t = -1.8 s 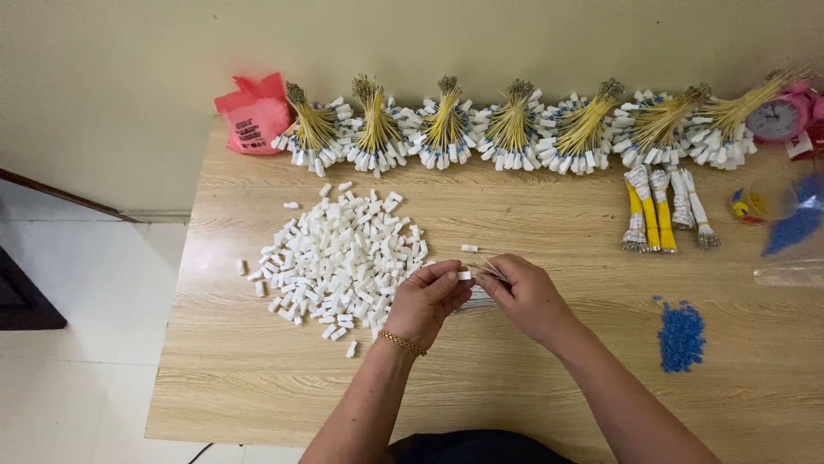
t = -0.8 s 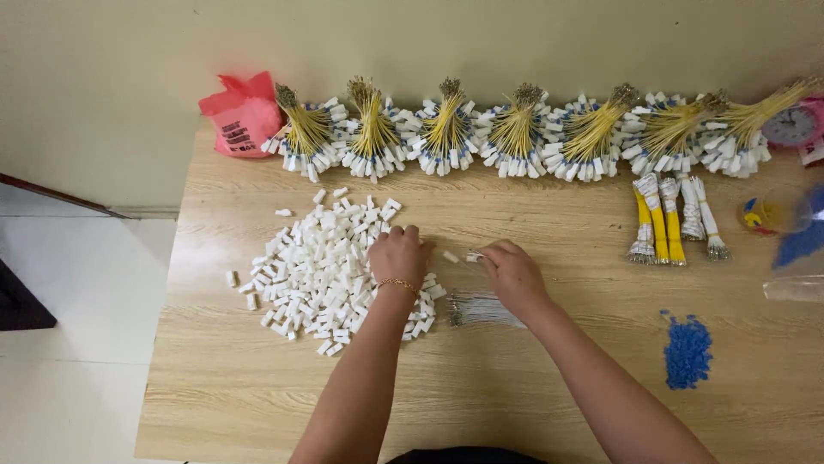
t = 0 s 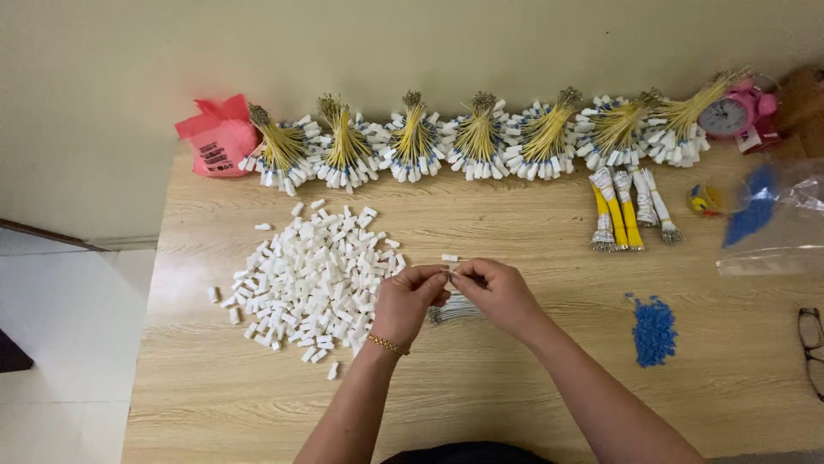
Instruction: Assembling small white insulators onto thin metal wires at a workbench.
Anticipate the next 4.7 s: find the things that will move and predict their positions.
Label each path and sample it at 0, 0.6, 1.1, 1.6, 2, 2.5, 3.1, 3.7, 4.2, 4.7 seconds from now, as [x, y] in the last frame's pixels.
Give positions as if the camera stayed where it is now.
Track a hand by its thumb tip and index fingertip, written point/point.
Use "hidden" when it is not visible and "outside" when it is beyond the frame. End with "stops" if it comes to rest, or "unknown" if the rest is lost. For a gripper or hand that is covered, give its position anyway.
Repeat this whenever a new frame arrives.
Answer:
white insulator: hidden hidden hidden [440, 279] [439, 276] [443, 280] [439, 279] [440, 279] [443, 281] [440, 257]
small bunch of thin wires: [461, 273] [468, 276] [468, 279] [467, 276] [467, 279] [466, 281] [466, 279] [464, 274] [458, 277] [458, 255]
left hand: [444, 279]/[445, 272] [446, 284]/[449, 281] [445, 281]/[447, 278] [434, 277]/[440, 268] [432, 279]/[431, 261] [438, 281]/[439, 268] [432, 279]/[434, 269] [434, 281]/[435, 270] [438, 279]/[440, 272] [393, 247]/[401, 245]
right hand: [456, 283]/[454, 280] [458, 283]/[458, 284] [460, 285]/[458, 288] [462, 280]/[457, 276] [459, 286]/[460, 284] [458, 288]/[462, 285] [461, 284]/[465, 283] [458, 281]/[452, 277] [454, 283]/[452, 284] [455, 258]/[453, 256]

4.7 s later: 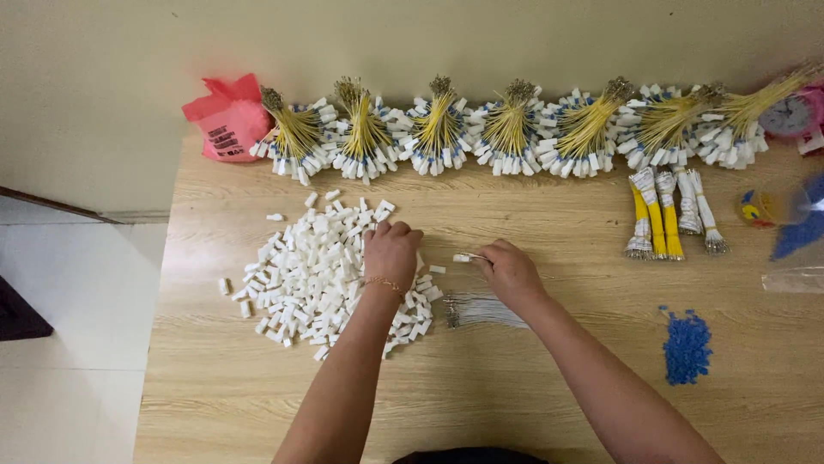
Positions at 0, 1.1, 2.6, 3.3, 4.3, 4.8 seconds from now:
white insulator: hidden [425, 283] [457, 290] [454, 289] [465, 252] [465, 252]
small bunch of thin wires: [480, 256] [477, 259] [483, 300] [474, 291] [488, 260] [478, 290]
left hand: [411, 244]/[419, 242] [429, 295]/[429, 278] [448, 294]/[445, 286] [452, 292]/[447, 284] [415, 253]/[420, 246] [458, 286]/[460, 282]
right hand: [477, 260]/[475, 257] [477, 266]/[479, 266] [473, 302]/[470, 300] [473, 296]/[471, 297] [487, 265]/[484, 261] [475, 293]/[470, 291]

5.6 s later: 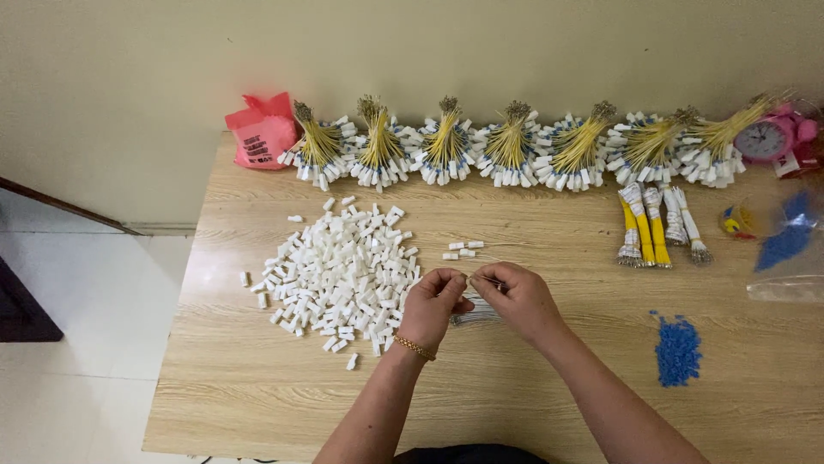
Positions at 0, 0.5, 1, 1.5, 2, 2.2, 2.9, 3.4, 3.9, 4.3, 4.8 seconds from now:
white insulator: hidden [452, 274] [454, 272] [456, 273] [459, 281] [460, 267] [467, 248] stops
white insulator: hidden hidden hidden hidden hidden hidden hidden [432, 261] [442, 275] [451, 276] [451, 278]
small bunch of thin wires: [483, 280] [484, 285] [485, 279] [480, 274] [475, 280] [478, 268] [490, 247] [479, 262] hidden hidden hidden
left hand: [462, 280]/[463, 278] [444, 268]/[446, 258] [445, 269]/[446, 261] [448, 271]/[446, 264] [452, 279]/[449, 274] [427, 263]/[424, 253] [414, 243]/[415, 246] [435, 265]/[435, 253] [439, 275]/[438, 264] [450, 283]/[450, 265] [443, 277]/[450, 268]
right hand: [475, 281]/[474, 278] [471, 289]/[470, 288] [472, 280]/[473, 282] [471, 276]/[468, 274] [470, 283]/[472, 286] [475, 272]/[477, 276] [490, 252]/[484, 238] [479, 268]/[475, 260] [470, 282]/[469, 278] [476, 280]/[473, 280] [477, 281]/[476, 280]

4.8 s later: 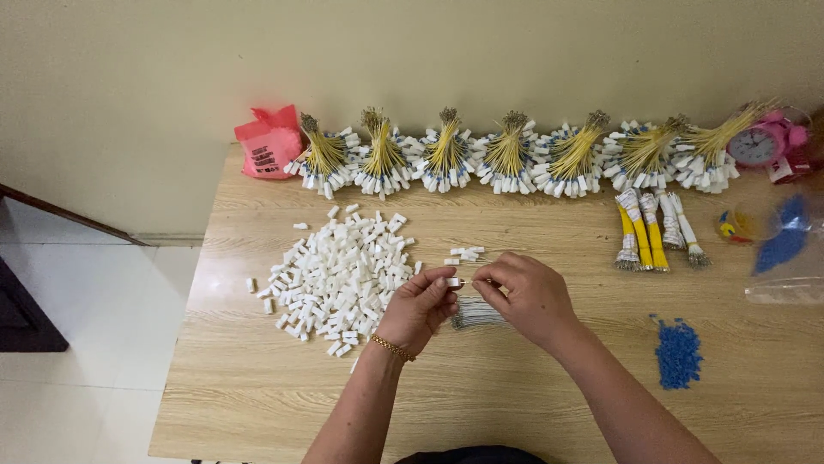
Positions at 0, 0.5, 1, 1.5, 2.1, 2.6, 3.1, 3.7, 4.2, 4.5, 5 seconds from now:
white insulator: [453, 281] [457, 284] [459, 290] [465, 267] stops
small bunch of thin wires: hidden hidden hidden hidden hidden hidden [480, 296] [475, 290] [487, 280] [485, 285] [485, 290]
pile of thin gray wires: [484, 313] [484, 313] [484, 313] [484, 313] [481, 312] [476, 335] [489, 343] stops
left hand: [446, 280]/[453, 271] [448, 281]/[451, 275] [452, 285]/[453, 283] [437, 286]/[432, 272] [434, 312]/[433, 306] [432, 325]/[433, 318] [452, 304]/[444, 288] [460, 291]/[461, 287] [459, 290]/[462, 288] [456, 289]/[458, 283] [442, 283]/[445, 275]
right hand: [479, 282]/[478, 281] [471, 289]/[470, 288] [471, 294]/[468, 294] [479, 269]/[480, 268] [477, 314]/[479, 300] [472, 338]/[477, 335] [486, 303]/[481, 300] [473, 299]/[472, 296] [472, 290]/[475, 279] [468, 293]/[469, 285] [474, 296]/[473, 296]

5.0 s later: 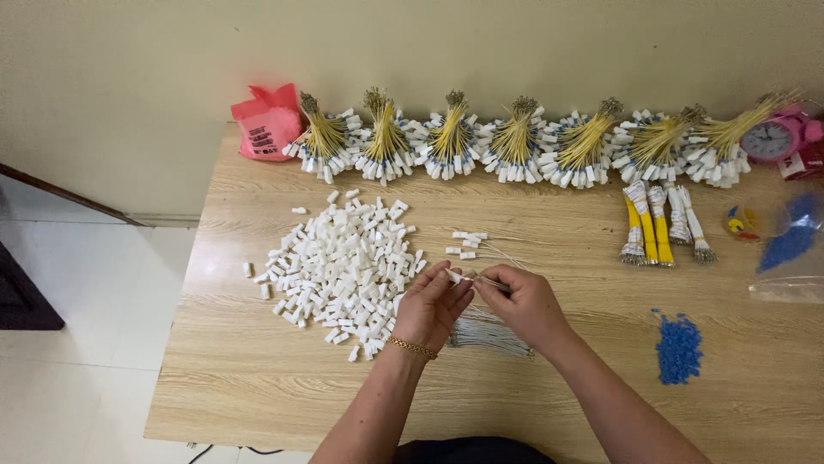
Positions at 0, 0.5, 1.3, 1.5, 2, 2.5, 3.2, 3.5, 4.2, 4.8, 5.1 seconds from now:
small bunch of thin wires: [489, 281] [491, 280] [492, 272] [488, 275] [483, 272] [481, 250] [481, 262] [487, 271] [491, 271] [496, 273] [490, 280]
left hand: [444, 273]/[447, 264] [444, 269]/[447, 264] [451, 274]/[452, 271] [451, 274]/[450, 273] [456, 268]/[452, 264] [425, 248]/[423, 252] [463, 263]/[463, 260] [465, 271]/[469, 272] [467, 274]/[471, 278] [448, 269]/[453, 261] [443, 264]/[447, 255]
right hand: [477, 287]/[476, 287] [477, 284]/[476, 282] [482, 282]/[480, 281] [476, 282]/[475, 283] [474, 278]/[476, 273] [485, 250]/[479, 244] [483, 272]/[476, 272] [476, 282]/[475, 274] [479, 272]/[478, 269] [478, 276]/[480, 277] [474, 284]/[476, 281]

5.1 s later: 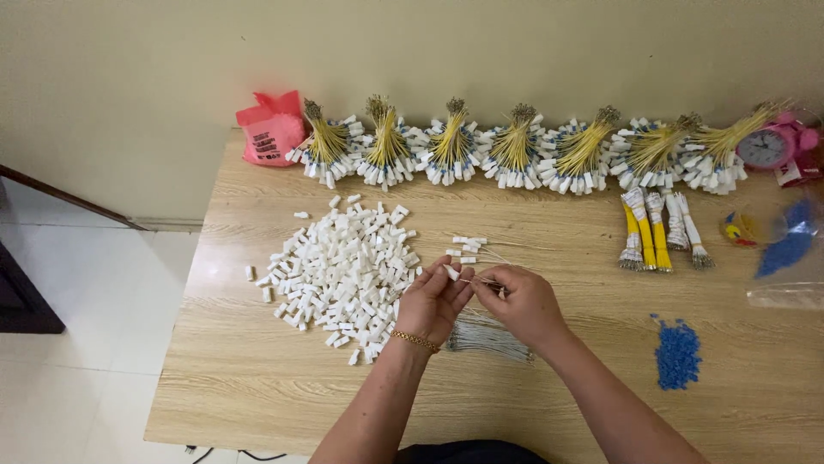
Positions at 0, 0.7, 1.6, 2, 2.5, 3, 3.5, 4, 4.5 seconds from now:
white insulator: [451, 272] [458, 277] [463, 276] [462, 286] [464, 258] stops
small bunch of thin wires: [489, 284] [489, 280] [486, 277] [478, 288] [478, 258] [480, 251] [471, 276] [474, 289] [473, 282]
left hand: [443, 268]/[448, 259] [448, 270]/[448, 262] [455, 271]/[452, 264] [455, 280]/[452, 275] [415, 279]/[418, 275] [422, 272]/[424, 270] [459, 276]/[461, 271] [457, 284]/[463, 286] [462, 284]/[465, 288]
right hand: [474, 287]/[475, 284] [476, 281]/[480, 283] [474, 285]/[476, 282] [471, 292]/[474, 291] [478, 262]/[479, 258] [478, 255]/[471, 245] [472, 282]/[470, 284] [472, 288]/[472, 300] [473, 291]/[470, 295]

